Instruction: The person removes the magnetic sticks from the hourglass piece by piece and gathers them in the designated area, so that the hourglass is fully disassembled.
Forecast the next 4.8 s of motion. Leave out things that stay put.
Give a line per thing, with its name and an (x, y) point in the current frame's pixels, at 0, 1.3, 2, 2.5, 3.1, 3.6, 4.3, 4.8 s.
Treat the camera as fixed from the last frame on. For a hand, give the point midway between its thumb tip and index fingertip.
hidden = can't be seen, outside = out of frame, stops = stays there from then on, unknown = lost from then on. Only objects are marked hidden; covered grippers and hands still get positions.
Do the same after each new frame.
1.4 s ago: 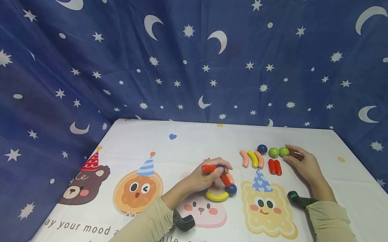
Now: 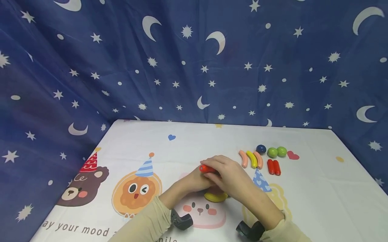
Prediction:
red magnetic stick: (207, 169) (272, 151) (283, 166) stops
right hand: (202, 170) (268, 153) (280, 164) (281, 165) (229, 163) (214, 170) stops

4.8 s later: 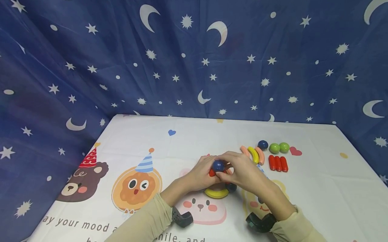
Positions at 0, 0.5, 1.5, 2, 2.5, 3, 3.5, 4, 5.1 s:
dark blue ball: (219, 166) (218, 166) (229, 153) (236, 149) (247, 145) (264, 139) (276, 140) (291, 141) (297, 150)
right hand: (215, 168) (215, 168) (225, 156) (234, 150) (244, 148) (262, 142) (275, 144) (290, 144) (296, 149)

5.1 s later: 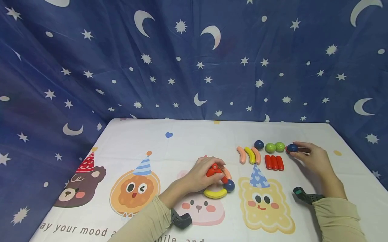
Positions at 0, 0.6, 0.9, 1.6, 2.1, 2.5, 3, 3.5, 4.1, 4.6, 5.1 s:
red magnetic stick: (222, 177) (222, 177) (222, 177) (222, 177) (220, 176) (222, 174) (235, 165) (256, 156) (287, 161) stops
right hand: (291, 148) (289, 149) (289, 148) (234, 167) (220, 180) (220, 178) (234, 171) (254, 158) (284, 158) stops

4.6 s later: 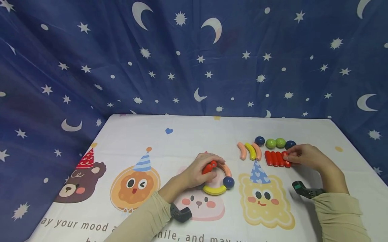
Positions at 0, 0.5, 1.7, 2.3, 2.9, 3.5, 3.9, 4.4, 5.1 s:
red magnetic stick: (213, 163) (213, 163) (213, 163) (214, 163) (239, 155) (294, 159) (295, 161) (293, 159) (291, 158)
left hand: (219, 167) (219, 165) (213, 160) stops
right hand: (284, 157) (285, 156) (210, 163) (209, 168) (237, 155) (290, 157) (294, 159) (292, 158) (291, 157)

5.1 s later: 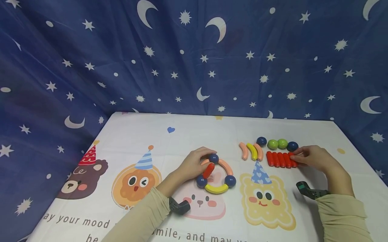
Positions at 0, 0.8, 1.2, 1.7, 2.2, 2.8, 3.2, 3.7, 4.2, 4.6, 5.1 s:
red magnetic stick: (209, 171) (209, 171) (207, 173) (209, 176) (211, 178) (252, 149) (294, 141) (302, 159) (298, 159) stops
right hand: (293, 158) (218, 160) (205, 175) (205, 180) (207, 182) (245, 152) (285, 145) (296, 154) (295, 155) (297, 158) unknown

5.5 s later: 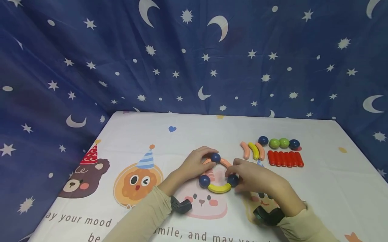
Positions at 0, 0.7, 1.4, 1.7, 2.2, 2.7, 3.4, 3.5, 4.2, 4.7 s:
dark blue ball: (233, 180) (231, 177) (237, 174) (237, 172) (238, 166) (250, 159) (274, 147) (281, 146) (308, 143) (305, 146)
right hand: (231, 184) (227, 182) (229, 179) (229, 176) (233, 170) (244, 162) (271, 151) (278, 148) (307, 143) (306, 145)

